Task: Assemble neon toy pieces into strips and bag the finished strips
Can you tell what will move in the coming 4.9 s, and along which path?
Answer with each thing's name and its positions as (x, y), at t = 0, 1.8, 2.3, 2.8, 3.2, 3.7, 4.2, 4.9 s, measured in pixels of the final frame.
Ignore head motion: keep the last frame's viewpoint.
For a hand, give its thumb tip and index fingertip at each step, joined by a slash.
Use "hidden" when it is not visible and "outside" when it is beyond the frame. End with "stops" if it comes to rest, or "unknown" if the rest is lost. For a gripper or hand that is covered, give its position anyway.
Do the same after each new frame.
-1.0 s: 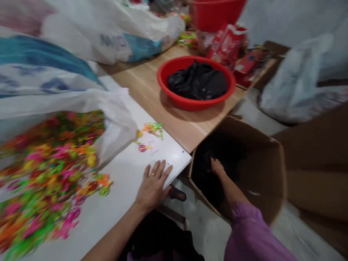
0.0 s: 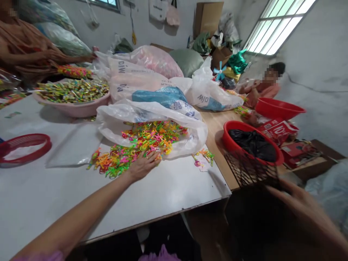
black plastic grid rack: (253, 171) (121, 217) (116, 208) (116, 208) (116, 208) (116, 208) (132, 198) (127, 199)
small bunch of green and pink toy pieces: hidden hidden hidden hidden hidden (112, 168) (113, 199) (96, 201)
left hand: (152, 165)/(161, 161) (15, 242)/(11, 229) unknown
right hand: (264, 185)/(264, 179) (117, 199)/(118, 198) unknown

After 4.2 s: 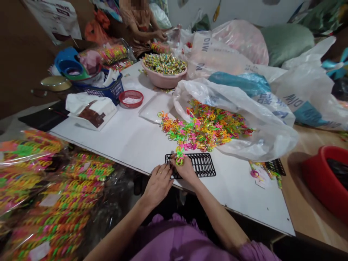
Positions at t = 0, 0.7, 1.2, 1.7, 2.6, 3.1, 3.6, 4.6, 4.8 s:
small bunch of green and pink toy pieces: (179, 158) (167, 151) stops
bunch of pink and yellow toy pieces: hidden hidden hidden hidden (200, 140) (177, 166) (170, 168) (166, 163) (166, 163)
right hand: (171, 155)/(171, 154) (183, 149)/(176, 147) unknown

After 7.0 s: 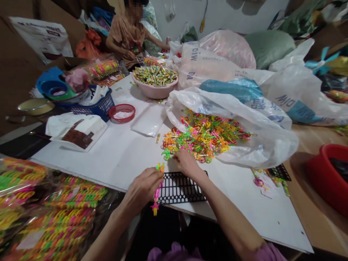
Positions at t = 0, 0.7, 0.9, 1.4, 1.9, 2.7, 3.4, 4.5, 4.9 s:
bunch of green and yellow toy pieces: (167, 154) (168, 149) (170, 148) (180, 147) (178, 171) (189, 190) (167, 194) (169, 193) (168, 202)
left hand: (162, 181)/(166, 178) (159, 161)/(158, 153) (178, 147)/(172, 139) (178, 141)/(174, 138) (184, 172)/(182, 170) (158, 175)/(155, 162) (157, 197)/(165, 189) (164, 205)/(170, 198) (165, 183)/(167, 174)
right hand: (173, 162)/(171, 162) (179, 153)/(178, 152) (178, 156)/(176, 154) (183, 155)/(182, 152) (174, 186)/(178, 184) (172, 190)/(175, 185) (164, 194)/(162, 195) (169, 194)/(166, 192) (170, 170)/(168, 168)

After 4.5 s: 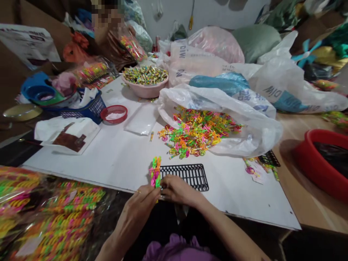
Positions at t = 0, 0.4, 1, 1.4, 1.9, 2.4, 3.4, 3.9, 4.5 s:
bunch of green and yellow toy pieces: (158, 183) (156, 190) (156, 190) (156, 190) hidden hidden hidden hidden hidden
small bunch of green and yellow toy pieces: hidden hidden (165, 150) (172, 156) (161, 162) (161, 176) (161, 176) hidden hidden
bunch of pink, green and yellow toy pieces: hidden hidden hidden hidden hidden hidden (167, 139) (162, 154) (157, 174)
left hand: (157, 195)/(162, 190) (157, 175)/(158, 167) (157, 169)/(159, 166) (161, 164)/(166, 162) (167, 170)/(167, 168) (170, 189)/(169, 183) (155, 170)/(157, 169) (164, 157)/(160, 147) (146, 183)/(153, 178)
right hand: (163, 187)/(161, 185) (164, 164)/(162, 163) (170, 152)/(171, 152) (164, 164)/(164, 166) (165, 172)/(164, 171) (143, 175)/(133, 175) (165, 146)/(167, 147) (167, 168)/(172, 167) (154, 177)/(154, 176)

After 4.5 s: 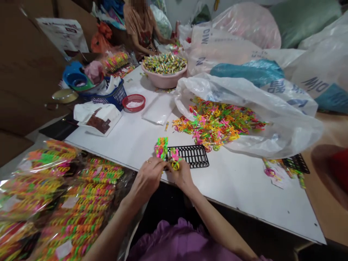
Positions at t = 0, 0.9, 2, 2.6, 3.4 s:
bunch of pink, green and yellow toy pieces: (175, 159) (164, 166) (164, 166) (164, 166) hidden
bunch of orange and yellow toy pieces: hidden (179, 123) (174, 143) (183, 146) (166, 148)
left hand: (161, 168)/(167, 164) (166, 183)/(171, 180) (166, 146)/(163, 137) (166, 144)/(163, 134) (170, 152)/(171, 151)
right hand: (167, 165)/(167, 164) (180, 129)/(179, 128) (177, 152)/(180, 153) (175, 154)/(178, 153) (168, 155)/(167, 155)

